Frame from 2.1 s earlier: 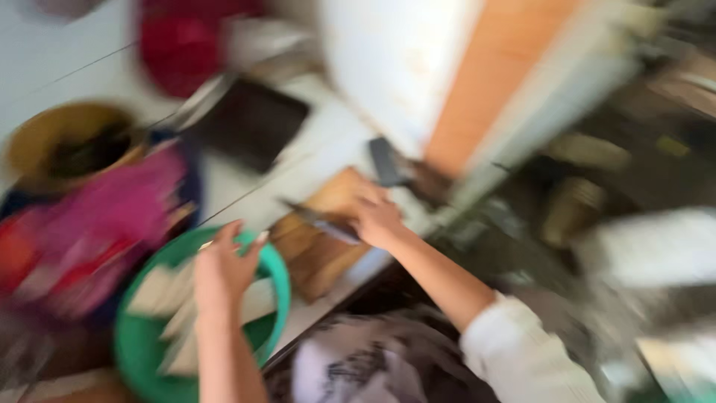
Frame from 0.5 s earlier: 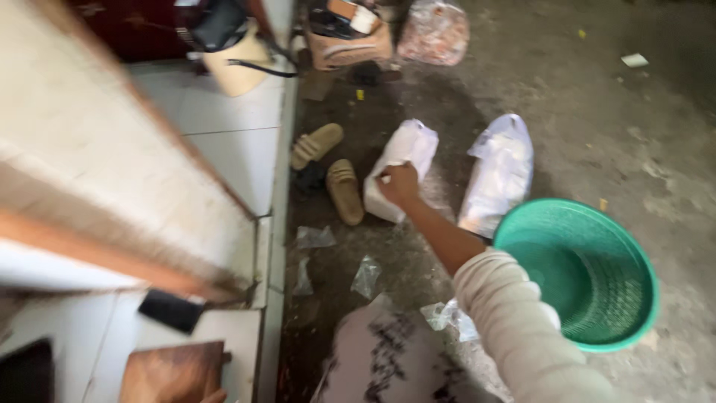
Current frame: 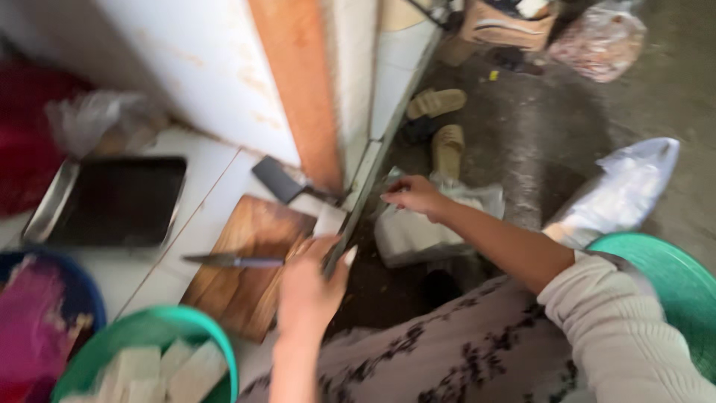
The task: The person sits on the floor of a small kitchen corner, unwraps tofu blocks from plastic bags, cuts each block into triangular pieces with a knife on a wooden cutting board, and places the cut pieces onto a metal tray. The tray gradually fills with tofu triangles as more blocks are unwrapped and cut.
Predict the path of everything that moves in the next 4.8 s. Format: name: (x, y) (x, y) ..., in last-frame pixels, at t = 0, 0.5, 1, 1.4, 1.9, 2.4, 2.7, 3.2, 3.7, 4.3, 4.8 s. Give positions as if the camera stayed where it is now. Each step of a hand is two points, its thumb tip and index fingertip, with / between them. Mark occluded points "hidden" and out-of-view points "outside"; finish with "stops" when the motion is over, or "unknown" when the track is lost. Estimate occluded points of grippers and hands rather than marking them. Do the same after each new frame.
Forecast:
white plastic bag of wrapped blocks: (436, 227) (400, 243) (404, 243) (410, 244) (410, 236) (404, 245) (400, 258) (395, 261) (404, 245) (401, 243) (398, 246)
small stack of wrapped white blocks: hidden hidden hidden hidden hidden hidden (372, 222) (168, 382) stops
left hand: (344, 258)/(337, 240) (384, 270)/(389, 239) (413, 279)/(408, 239) (406, 287)/(411, 259) (361, 250)/(357, 249) (351, 253)/(357, 254) (318, 242)/(334, 243) (332, 241)/(351, 248) (353, 229)/(364, 245) (353, 246)/(356, 260) (352, 254)/(353, 265)
right hand: (385, 197)/(389, 196) (395, 223)/(400, 208) (426, 242)/(437, 214) (404, 246)/(447, 221) (373, 233)/(392, 239) (365, 257)/(383, 246) (383, 247)/(383, 227) (251, 258)/(242, 245) (381, 260)/(382, 253) (344, 257)/(360, 249) (356, 258)/(381, 248)

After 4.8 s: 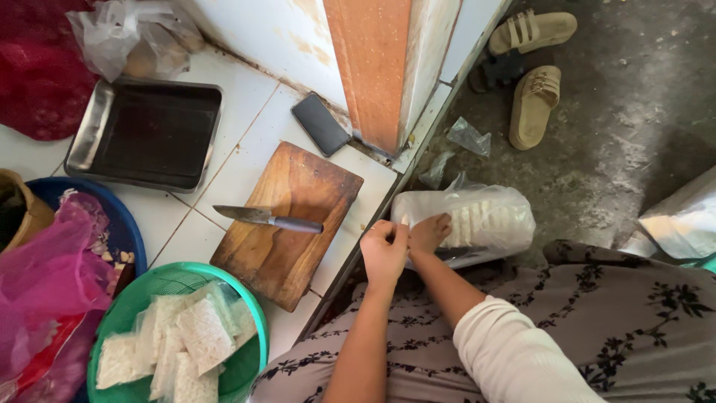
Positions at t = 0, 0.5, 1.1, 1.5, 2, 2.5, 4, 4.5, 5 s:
white plastic bag of wrapped blocks: (464, 224) (465, 222) (471, 222) (475, 220) (482, 220) (482, 226) (468, 226) (475, 224) (489, 266)
handful of wrapped white blocks: hidden hidden hidden (456, 192) (270, 260) (189, 341) stops
thick stack of wrapped white blocks: hidden hidden hidden hidden hidden hidden hidden (464, 210) (404, 228)
left hand: (405, 224)/(404, 236) (400, 219)/(399, 229) (412, 205)/(417, 216) (392, 183)/(405, 185) (390, 188)/(403, 192) (416, 185)/(429, 200) (441, 207)/(438, 217) (428, 189)/(431, 201) (369, 187)/(392, 195)
right hand: (405, 221)/(436, 212) (399, 210)/(432, 206) (406, 213)/(428, 204) (479, 237)/(471, 210) (243, 378)/(211, 320) (453, 209)/(462, 216) (435, 224)/(462, 223) (430, 220)/(469, 199) (397, 292)/(380, 207)

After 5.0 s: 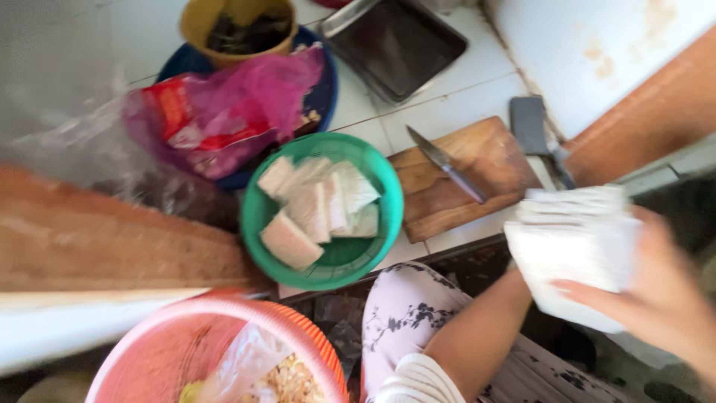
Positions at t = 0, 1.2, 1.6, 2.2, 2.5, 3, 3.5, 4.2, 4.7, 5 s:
white plastic bag of wrapped blocks: (638, 341) (611, 304) (606, 306) (631, 316) (614, 322) (613, 308) (634, 323) outside (677, 266) (698, 263)
white plastic bag of tofu: outside outside outside outside outside outside outside outside (705, 361) (679, 329)
thick stack of wrapped white blocks: (571, 253) (326, 224) (326, 224) (326, 224) (326, 224) (326, 224) hidden hidden hidden hidden
small stack of wrapped white blocks: hidden hidden hidden (593, 286) (600, 249) (338, 185) stops
left hand: (567, 199)/(577, 221) (629, 244)/(619, 258) (605, 245)/(604, 258) (589, 210)/(609, 234) (538, 196)/(562, 216) (545, 202)/(574, 234) (582, 223)/(590, 248) outside (634, 197)/(634, 209) (621, 230)/(612, 227)
right hand: (561, 290)/(602, 214) (623, 307)/(621, 316) (591, 305)/(602, 308) (611, 314)/(633, 299) (606, 282)/(637, 250) (626, 226)/(639, 192) outside outside (704, 334)/(711, 324) (646, 278)/(649, 293)

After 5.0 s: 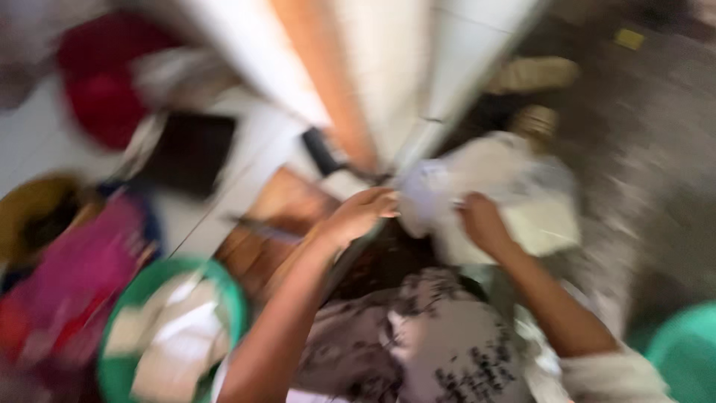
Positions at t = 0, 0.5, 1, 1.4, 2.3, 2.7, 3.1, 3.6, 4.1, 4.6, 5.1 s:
kitchen knife with purple handle: (266, 231) (263, 226) (270, 210) (229, 175) outside outside outside outside (210, 332) outside outside
single white tofu block: hidden hidden hidden (146, 284) outside outside outside outside outside outside outside
clear plastic block wrapper: hidden hidden hidden (150, 283) outside outside outside outside outside outside outside
left hand: (391, 197)/(396, 193) (152, 335)/(157, 319) (217, 305)/(210, 279) (146, 305)/(146, 312) outside outside outside outside outside outside outside
right hand: (454, 207)/(467, 215) (282, 239)/(290, 223) (283, 233)/(269, 206) (234, 215)/(239, 196) outside outside outside outside outside outside outside

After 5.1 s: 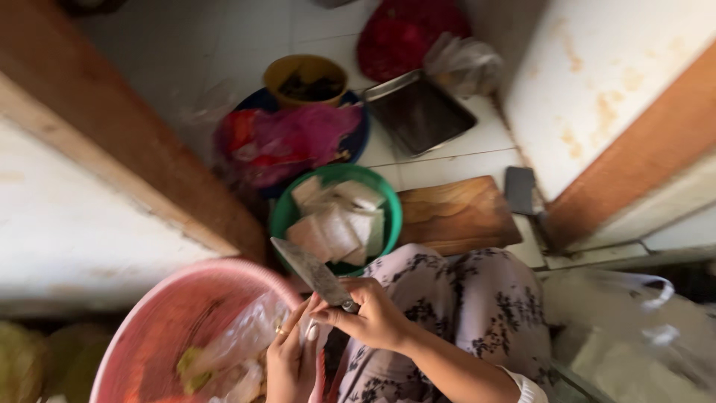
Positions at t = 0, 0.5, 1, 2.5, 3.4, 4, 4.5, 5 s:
kitchen knife with purple handle: (318, 278) (472, 284) (510, 309) (605, 380) (662, 396) (575, 300) (605, 283) (430, 209)
single white tofu block: (351, 319) (434, 298) (523, 302) (642, 377) (523, 270) (516, 298) (477, 276) (371, 287)
clear plastic block wrapper: (349, 313) (422, 294) (510, 296) (612, 372) (495, 280) (489, 294) (456, 290) (366, 298)
left hand: (313, 327)/(316, 305) (449, 271)/(468, 263) (549, 297)/(577, 295) (627, 343)/(648, 300) (471, 255)/(473, 221) (465, 282)/(485, 260) (418, 254)/(439, 241) (317, 269)/(343, 259)
right hand: (315, 317)/(315, 312) (446, 300)/(455, 279) (519, 334)/(515, 326) outside (638, 396)/(679, 377) (530, 303)/(528, 317) (542, 291)/(535, 289) (393, 241)/(399, 253)

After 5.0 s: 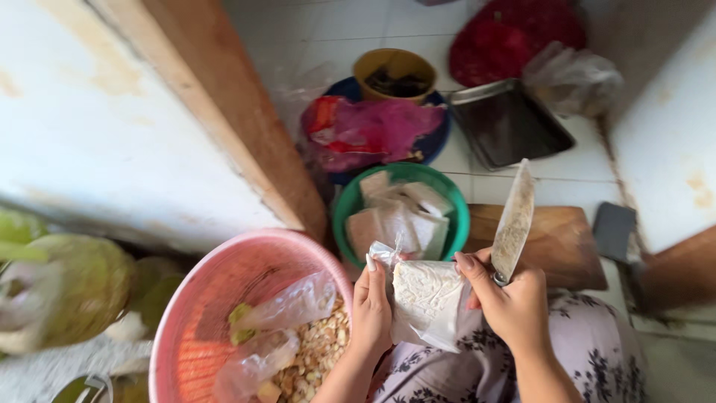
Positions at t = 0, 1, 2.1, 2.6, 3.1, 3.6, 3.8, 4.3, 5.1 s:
kitchen knife with purple handle: (511, 233) (474, 235) (486, 270) (624, 273) (657, 288) (596, 303) (588, 268) (578, 303) (529, 272)
single white tofu block: (426, 299) (390, 283) (412, 295) (559, 231) (582, 267) (553, 282) (535, 262) (538, 275) (522, 264)
clear plastic block wrapper: (416, 308) (376, 266) (345, 282) (302, 311) (302, 311) (302, 311) (302, 311) hidden hidden
left hand: (374, 266)/(401, 262) (391, 295)/(378, 273) (307, 272)/(311, 272) (249, 288)/(239, 276) (353, 247)/(349, 231) (435, 245)/(437, 226) (474, 253)/(475, 236) (506, 267)/(547, 247) (484, 270)/(501, 241)
right hand: (462, 258)/(465, 271) (446, 265)/(431, 257) (443, 297)/(441, 272) (600, 238)/(596, 225) (613, 269)/(614, 268) (570, 284)/(575, 284) (567, 262)/(574, 264) (555, 310)/(553, 314) (525, 296)/(530, 292)

